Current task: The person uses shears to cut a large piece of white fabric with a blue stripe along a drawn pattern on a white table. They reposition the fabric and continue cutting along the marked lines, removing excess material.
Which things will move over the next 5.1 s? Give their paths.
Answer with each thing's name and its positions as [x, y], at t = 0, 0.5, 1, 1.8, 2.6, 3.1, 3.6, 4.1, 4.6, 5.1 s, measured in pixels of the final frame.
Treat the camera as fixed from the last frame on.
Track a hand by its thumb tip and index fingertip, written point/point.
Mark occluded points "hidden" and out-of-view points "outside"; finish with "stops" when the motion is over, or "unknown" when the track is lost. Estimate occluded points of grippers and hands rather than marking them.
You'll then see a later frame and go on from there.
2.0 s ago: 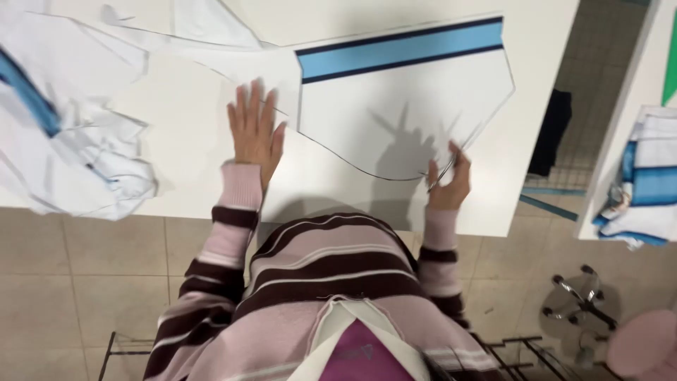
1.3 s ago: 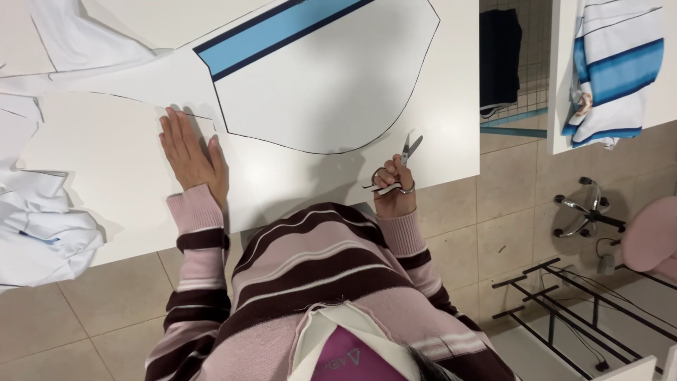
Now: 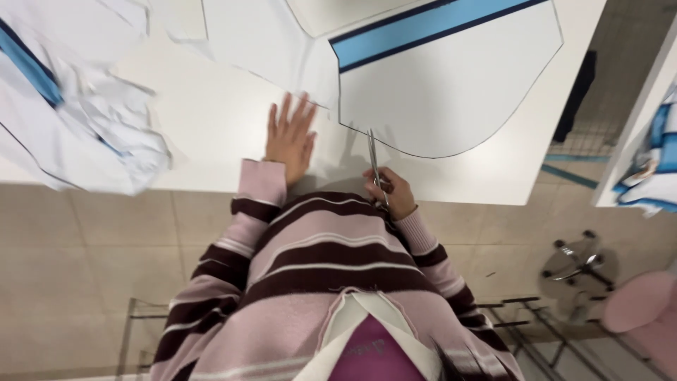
metal scissors: [376, 171] [373, 185] [354, 160] [359, 156] [359, 152] [361, 147] [364, 140] [366, 138] [367, 124] [370, 122]
white fabric panel with blue stripe: [444, 72] [428, 88] [428, 47] stops
large white fabric offcut: [259, 44] [272, 67] [274, 65] [279, 65] [279, 63] [281, 62] [288, 57] [287, 56] [290, 53] [291, 52]
left hand: [313, 135]/[314, 105] [328, 146]/[326, 110] [328, 153]/[343, 133] [332, 148]/[342, 132] [336, 149]/[345, 132] [339, 149]/[344, 136] [340, 149]/[349, 136] [342, 145]/[349, 134] stops
right hand: [370, 186]/[371, 176] [361, 195]/[364, 189] [347, 183]/[349, 183] [348, 171]/[352, 175] [347, 169]/[352, 174] [347, 163]/[356, 171] [351, 154]/[359, 166] [352, 157]/[364, 167] [355, 141]/[362, 150] [357, 140]/[365, 151]

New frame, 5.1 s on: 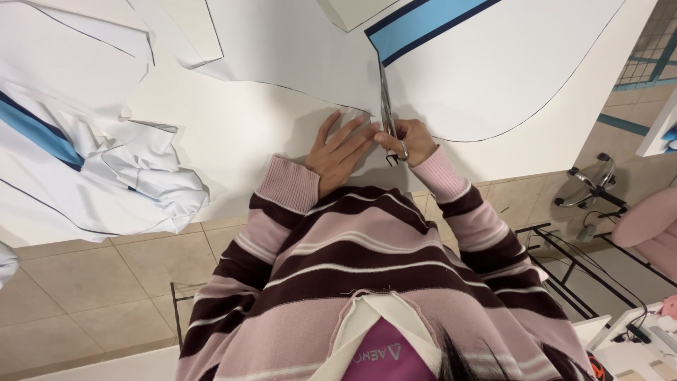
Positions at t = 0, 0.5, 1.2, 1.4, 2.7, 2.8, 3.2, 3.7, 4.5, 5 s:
metal scissors: [388, 112] [388, 106] [391, 93] [391, 94] [412, 81] [408, 76] [405, 70] [404, 65] [414, 159] [411, 160]
white fabric panel with blue stripe: [490, 58] [490, 58] [490, 58] [490, 58] [490, 58] [490, 58] [490, 58] [490, 58] [411, 84] [449, 35]
large white fabric offcut: [289, 44] [286, 43] [282, 36] [282, 36] [276, 29] [275, 28] [275, 29] [269, 13] outside outside
left hand: [356, 149]/[371, 132] [351, 143]/[364, 124] [345, 116]/[356, 86] [347, 117]/[356, 86] [348, 123]/[354, 95] [349, 124]/[355, 96] [349, 124]/[354, 97] [343, 120]/[352, 90] [454, 52]/[485, 18] outside
right hand: [375, 137]/[383, 144] [374, 131]/[388, 139] [375, 120]/[386, 128] [374, 121]/[387, 129] [406, 115]/[419, 116] [405, 112]/[415, 113] [400, 105]/[415, 106] [391, 98]/[404, 102] [386, 168]/[436, 143] [389, 158]/[423, 140]

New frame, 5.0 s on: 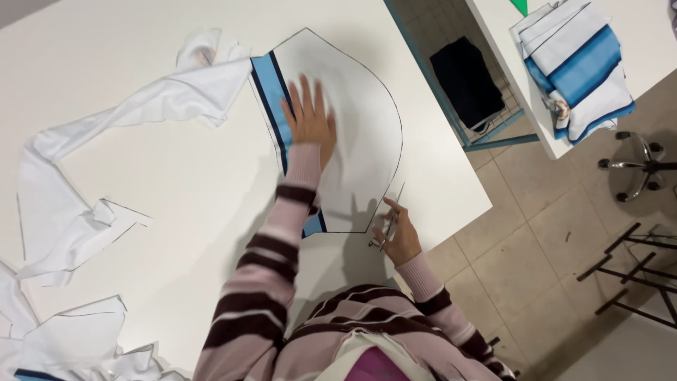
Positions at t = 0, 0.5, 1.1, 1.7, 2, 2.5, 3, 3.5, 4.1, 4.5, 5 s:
metal scissors: [390, 219] [436, 146] [456, 173] [414, 222] [402, 218] [396, 217] [394, 214] [394, 213] [393, 209] [393, 211] [437, 227]
white fabric panel with blue stripe: [333, 138] [357, 115] [391, 133] [391, 133] [391, 133] [387, 140] [378, 145] [378, 142] [376, 141] [378, 137] [378, 130]
left hand: [327, 107]/[307, 77] [373, 214]/[363, 186] [370, 216]/[350, 200] [368, 220]/[360, 206] [372, 217]/[372, 209] [377, 206]/[379, 209] [374, 205]/[377, 208] [373, 204]/[376, 207] [377, 207]/[380, 208] [378, 207]/[381, 211] [376, 221]/[376, 220]
right hand: [374, 226]/[389, 200] [433, 163]/[434, 148] [443, 192]/[452, 181] [415, 237]/[424, 246] [399, 229]/[406, 236] [396, 231]/[405, 238] [392, 230]/[408, 235] [393, 229]/[411, 238] [391, 223]/[407, 233] [396, 226]/[408, 233] [442, 254]/[429, 232]

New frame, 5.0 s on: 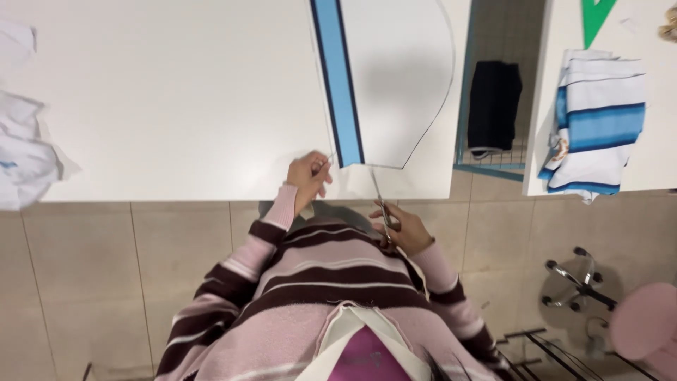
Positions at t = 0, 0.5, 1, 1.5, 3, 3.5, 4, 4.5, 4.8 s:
metal scissors: [382, 203] [415, 215] [371, 220] [369, 209] [371, 202] [369, 192] [369, 186] [367, 183] [368, 177]
white fabric panel with blue stripe: [386, 66] [406, 108] [406, 108] [406, 108] [395, 114] [391, 111] stops
left hand: [329, 166]/[329, 166] [339, 197]/[338, 180] [342, 188]/[342, 184] [350, 197]/[350, 191] [350, 199]/[352, 195] [351, 200]/[351, 195] [351, 202]/[351, 199] stops
right hand: [373, 231]/[372, 206] [402, 241]/[414, 217] [369, 238]/[367, 224] [365, 222]/[368, 227] [363, 219]/[372, 226] [360, 211]/[368, 217] [361, 203]/[371, 213] [359, 201]/[373, 209] [359, 194]/[369, 205]

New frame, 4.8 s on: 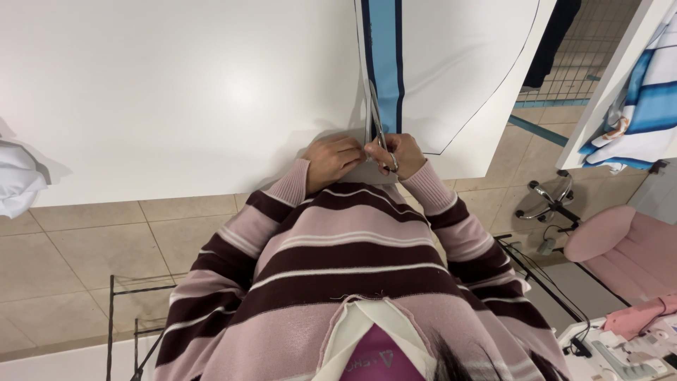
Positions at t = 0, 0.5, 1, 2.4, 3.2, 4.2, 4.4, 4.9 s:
metal scissors: [380, 127] [380, 123] [380, 111] [376, 90] [378, 72] [398, 130] [402, 145] [397, 154]
white fabric panel with blue stripe: [444, 55] [447, 55] [447, 51] [451, 43] [454, 33] [436, 26] [436, 26] [429, 61]
thin white fabric strip: [366, 90] [367, 90] [367, 86] [364, 75] [366, 59] [312, 57] [294, 22] [290, 35]
left hand: [359, 162]/[359, 158] [362, 163]/[362, 159] [361, 166]/[362, 161] [364, 170]/[364, 167] [366, 175]/[367, 172] [240, 86]/[229, 78] [264, 65]/[250, 38] [335, 77]/[335, 63]
right hand: [366, 148]/[376, 159] [364, 145]/[377, 156] [363, 132]/[370, 141] [359, 106]/[370, 122] [360, 89]/[372, 107] [374, 141]/[385, 135] [381, 163]/[394, 144] [387, 170]/[392, 153]

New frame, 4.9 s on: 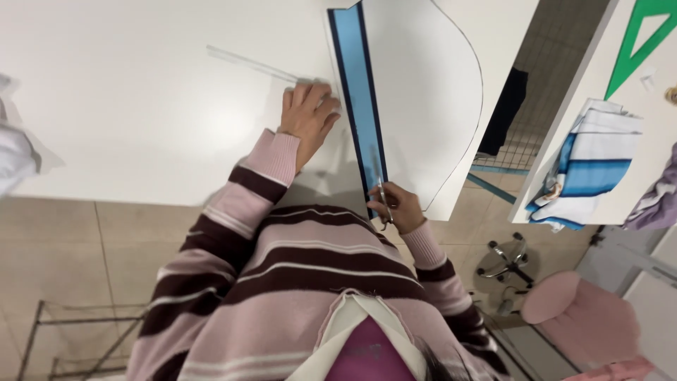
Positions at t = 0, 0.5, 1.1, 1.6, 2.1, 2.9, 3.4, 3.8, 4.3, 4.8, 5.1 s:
metal scissors: [381, 188] [354, 150] [357, 145] [359, 146] [359, 136] [359, 123] [359, 115] [361, 108] [359, 100] [361, 92] [360, 85]
thin white fabric strip: [301, 81] [295, 99] [298, 103] [299, 101] [301, 105] [308, 108] [309, 106] [312, 109] [313, 109] [316, 114] [318, 116]
left hand: [334, 118]/[335, 107] [324, 135]/[335, 122] [326, 140]/[338, 128] [325, 141]/[339, 127] [327, 145]/[338, 130] [330, 145]/[340, 133] [330, 147]/[340, 133] [331, 152]/[345, 135] [335, 150]/[348, 136] [336, 154]/[351, 138] [338, 154]/[352, 141]
right hand: [372, 202]/[376, 188] [348, 169]/[350, 172] [348, 163]/[351, 169] [348, 167]/[357, 172] [349, 153]/[353, 160] [345, 143]/[356, 152] [347, 139]/[361, 148] [346, 127]/[359, 139] [345, 123]/[359, 132] [346, 115]/[362, 126] [344, 108]/[361, 121]

